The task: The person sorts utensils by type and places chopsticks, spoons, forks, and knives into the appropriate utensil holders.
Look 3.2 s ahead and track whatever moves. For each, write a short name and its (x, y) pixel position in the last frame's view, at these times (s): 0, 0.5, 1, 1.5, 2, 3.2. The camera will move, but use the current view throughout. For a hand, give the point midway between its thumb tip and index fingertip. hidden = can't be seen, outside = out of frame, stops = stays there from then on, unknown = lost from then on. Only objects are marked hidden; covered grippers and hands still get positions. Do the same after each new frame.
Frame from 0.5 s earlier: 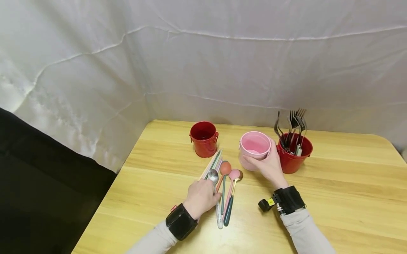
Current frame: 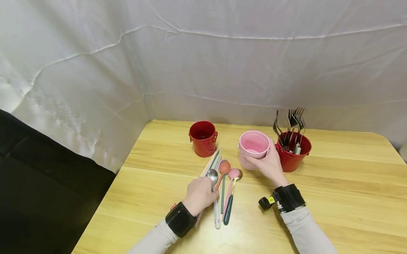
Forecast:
silver spoon with white patterned handle: (215, 198) (214, 199) (212, 198) (211, 198) (214, 176) (251, 122)
left hand: (215, 193) (216, 192) (215, 193) (215, 193) (218, 171) (253, 119)

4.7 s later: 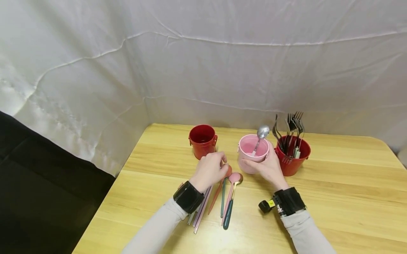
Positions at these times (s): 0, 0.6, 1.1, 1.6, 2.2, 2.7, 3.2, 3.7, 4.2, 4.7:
orange spoon: (218, 190) (218, 190) (218, 189) (218, 189) (218, 189) (218, 188) (218, 183) (220, 168) (233, 149) (253, 126)
left hand: (228, 164) (221, 180) (222, 184) (222, 186) (221, 185) (221, 184) (220, 180) (223, 166) (237, 145) (257, 125)

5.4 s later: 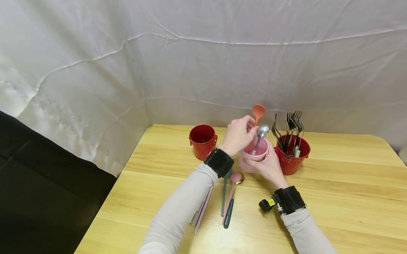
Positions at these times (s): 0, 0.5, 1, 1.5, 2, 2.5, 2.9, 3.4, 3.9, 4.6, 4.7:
teal spoon: (225, 190) (225, 190) (225, 190) (225, 190) (225, 190) (224, 189) (219, 189) (217, 187) (217, 180) (222, 155) (224, 150)

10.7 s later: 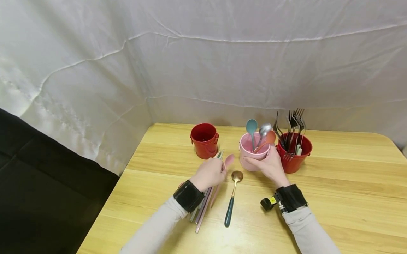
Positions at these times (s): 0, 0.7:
pink spoon: (220, 181) (224, 146)
left hand: (225, 173) (232, 141)

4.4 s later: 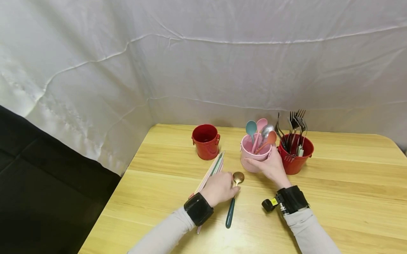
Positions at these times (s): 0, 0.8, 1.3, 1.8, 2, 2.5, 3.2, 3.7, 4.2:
gold spoon with dark green handle: (233, 199) (231, 199) (223, 197) (219, 189) (218, 183) (220, 163) (231, 133) (247, 123) (249, 131)
left hand: (236, 188) (233, 193) (227, 192) (224, 184) (222, 177) (225, 157) (235, 130) (253, 118) (257, 125)

